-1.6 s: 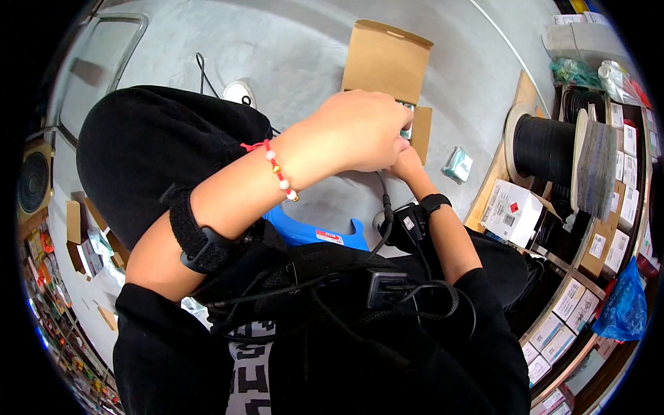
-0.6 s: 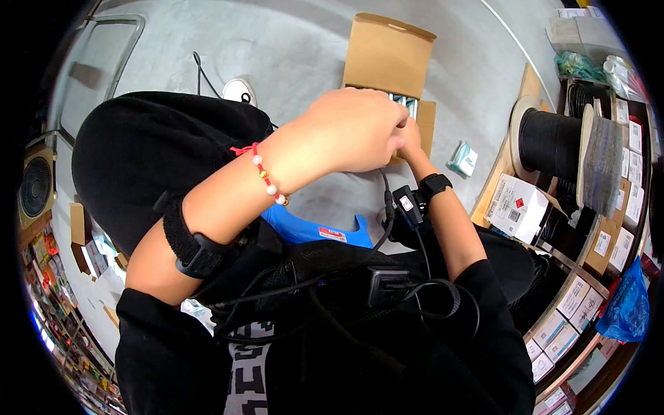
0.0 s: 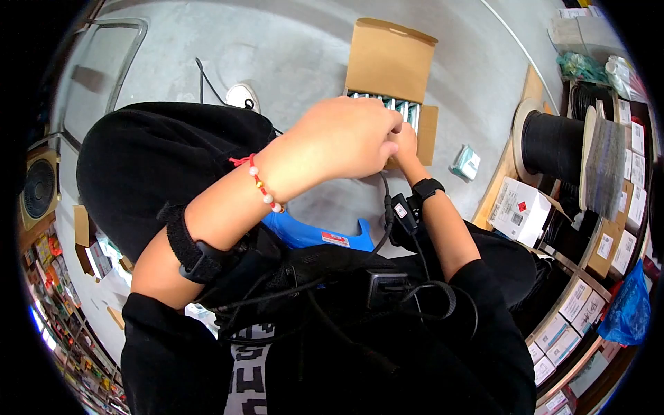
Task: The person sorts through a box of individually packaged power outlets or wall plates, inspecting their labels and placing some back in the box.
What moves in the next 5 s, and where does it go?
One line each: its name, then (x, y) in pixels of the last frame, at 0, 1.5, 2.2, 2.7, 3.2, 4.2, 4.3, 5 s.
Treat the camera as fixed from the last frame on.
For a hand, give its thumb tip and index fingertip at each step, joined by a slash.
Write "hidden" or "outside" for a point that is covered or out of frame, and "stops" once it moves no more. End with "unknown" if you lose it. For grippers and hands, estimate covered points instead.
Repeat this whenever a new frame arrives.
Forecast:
white wall socket in teal and clear plastic bag: (466, 163) (466, 163) (473, 165) (531, 106) (525, 171) (533, 173) (534, 164) (545, 145)
left hand: (387, 147)/(387, 132) (412, 156)/(413, 144) (428, 106)/(422, 95) (511, 124)/(516, 50) (502, 168)/(495, 144) (507, 159)/(500, 133) (504, 154)/(501, 127) (544, 119)/(528, 107)
right hand: (383, 133)/(391, 127) (468, 171)/(461, 173) (476, 182)/(472, 178) (538, 136)/(541, 128) (517, 176)/(523, 169) (544, 164)/(539, 163) (544, 162)/(540, 161) (535, 155)/(552, 121)

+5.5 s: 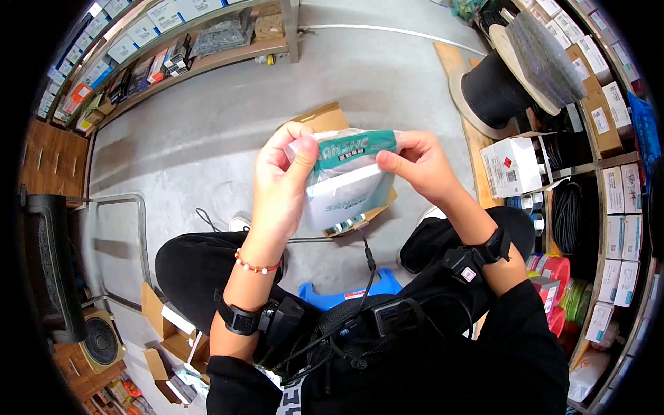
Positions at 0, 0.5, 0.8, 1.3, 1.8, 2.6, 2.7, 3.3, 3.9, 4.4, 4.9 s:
white wall socket in teal and clear plastic bag: (349, 181) (364, 164) (364, 165) (333, 132) (325, 124) (337, 128) (350, 139) (366, 150) (404, 153) (384, 157) (381, 212)
left hand: (314, 134)/(316, 141) (345, 148)/(352, 143) (341, 151)/(345, 150) (298, 129)/(311, 124) (281, 125)/(292, 116) (302, 131)/(314, 125) (318, 139)/(327, 132) (337, 151)/(346, 143) (294, 130)/(308, 121) (311, 132)/(319, 121) (382, 211)/(377, 198)
right hand: (380, 158)/(369, 153) (399, 131)/(389, 137) (393, 129)/(382, 133) (391, 130)/(382, 130) (397, 130)/(394, 131) (398, 127)/(392, 118) (400, 127)/(394, 119) (409, 119)/(409, 134) (436, 126)/(427, 140) (401, 132)/(411, 143) (386, 188)/(382, 197)

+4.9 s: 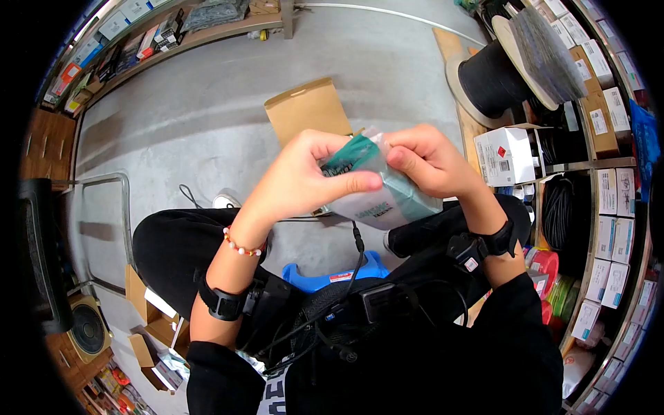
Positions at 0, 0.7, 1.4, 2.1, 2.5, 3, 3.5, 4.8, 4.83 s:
white wall socket in teal and clear plastic bag: (376, 185) (336, 132) (351, 136) (365, 146) (367, 152) (361, 162) (347, 168) (364, 138) (364, 138)
left hand: (376, 183)/(371, 170) (294, 100)/(310, 109) (285, 91)/(292, 103) (315, 100)/(318, 111) (340, 127)/(329, 119) (340, 131)/(304, 99) (306, 139)/(350, 133) (337, 112)/(346, 121) (335, 112)/(345, 120)
right hand: (382, 157)/(377, 169) (375, 116)/(348, 115) (357, 161)/(355, 119) (350, 192)/(357, 127) (349, 191)/(355, 125) (347, 189)/(344, 133) (337, 188)/(335, 149) (352, 164)/(360, 115) (351, 164)/(358, 118)

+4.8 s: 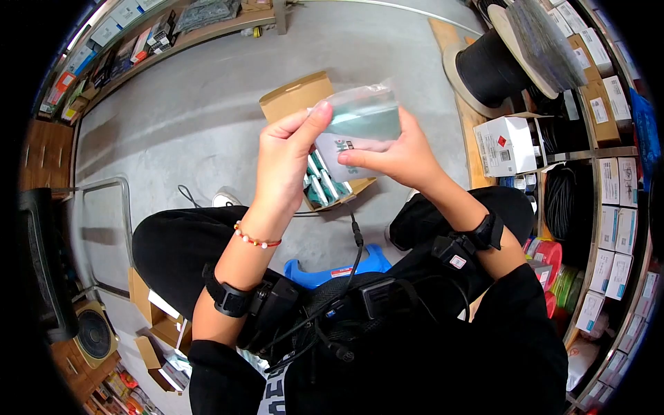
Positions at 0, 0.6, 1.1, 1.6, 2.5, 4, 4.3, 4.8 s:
white wall socket in teal and clear plastic bag: (357, 131) (348, 137) (350, 132) (373, 161) (362, 151) (368, 157) (372, 157) (374, 150)
left hand: (326, 105)/(337, 113) (325, 109)/(334, 120) (293, 85)/(318, 95) (324, 157)/(315, 131) (300, 140)/(301, 131) (323, 164)/(309, 145) (305, 128)/(302, 129) (313, 138)/(300, 128)
right hand: (345, 158)/(351, 110) (371, 111)/(343, 116) (351, 159)/(343, 124) (389, 190)/(346, 148) (376, 173)/(346, 141) (383, 182)/(348, 134) (388, 184)/(352, 137) (392, 176)/(353, 136)

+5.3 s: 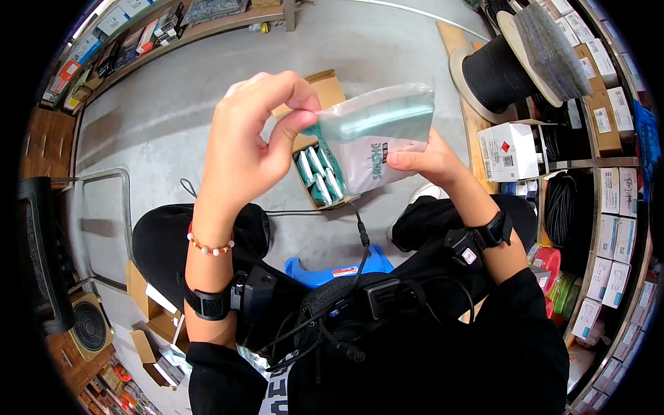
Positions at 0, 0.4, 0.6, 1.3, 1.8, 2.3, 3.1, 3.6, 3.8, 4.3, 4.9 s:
white wall socket in teal and clear plastic bag: (373, 138) (369, 129) (366, 130) (334, 132) (343, 139) (351, 138) (358, 158) (365, 137) (371, 132) (367, 131) (360, 129)
left hand: (302, 117)/(303, 111) (297, 101)/(302, 93) (322, 112)/(318, 102) (320, 123)/(319, 116) (327, 131)/(326, 122) (327, 129)/(329, 123) (332, 112)/(348, 115) (271, 71)/(291, 75) (269, 64)/(290, 61) (317, 95)/(313, 101) (294, 80)/(319, 97)
right hand: (389, 161)/(373, 118) (385, 151)/(373, 117) (383, 154)/(372, 122) (400, 129)/(392, 82) (398, 130)/(402, 125) (409, 116)/(414, 115) (384, 172)/(352, 125) (385, 145)/(381, 111) (390, 139)/(387, 108) (392, 137)/(385, 106) (386, 133)/(378, 112)

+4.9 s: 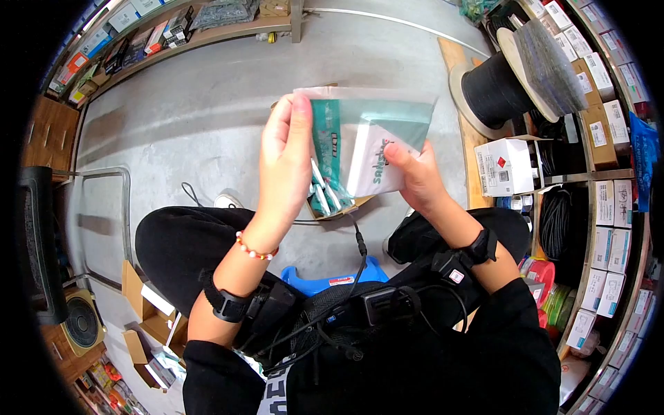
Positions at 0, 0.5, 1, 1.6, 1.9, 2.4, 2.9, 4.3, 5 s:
white wall socket in teal and clear plastic bag: (363, 143) (370, 146) (387, 169) (387, 177) (385, 178) (377, 177) (382, 169) (374, 165) (374, 158)
left hand: (305, 95)/(327, 112) (301, 106)/(305, 114) (319, 106)/(322, 111) (348, 130)/(355, 134) (356, 133)/(358, 139) (366, 142)/(340, 116) (344, 113)/(330, 87) (318, 134)/(320, 131) (355, 144)/(349, 143)
right hand: (387, 148)/(380, 127) (388, 158)/(381, 131) (380, 191)/(380, 154) (364, 208)/(367, 161) (358, 222)/(361, 160) (358, 211)/(358, 157) (369, 195)/(361, 153) (361, 193)/(358, 157) (360, 183)/(360, 149)

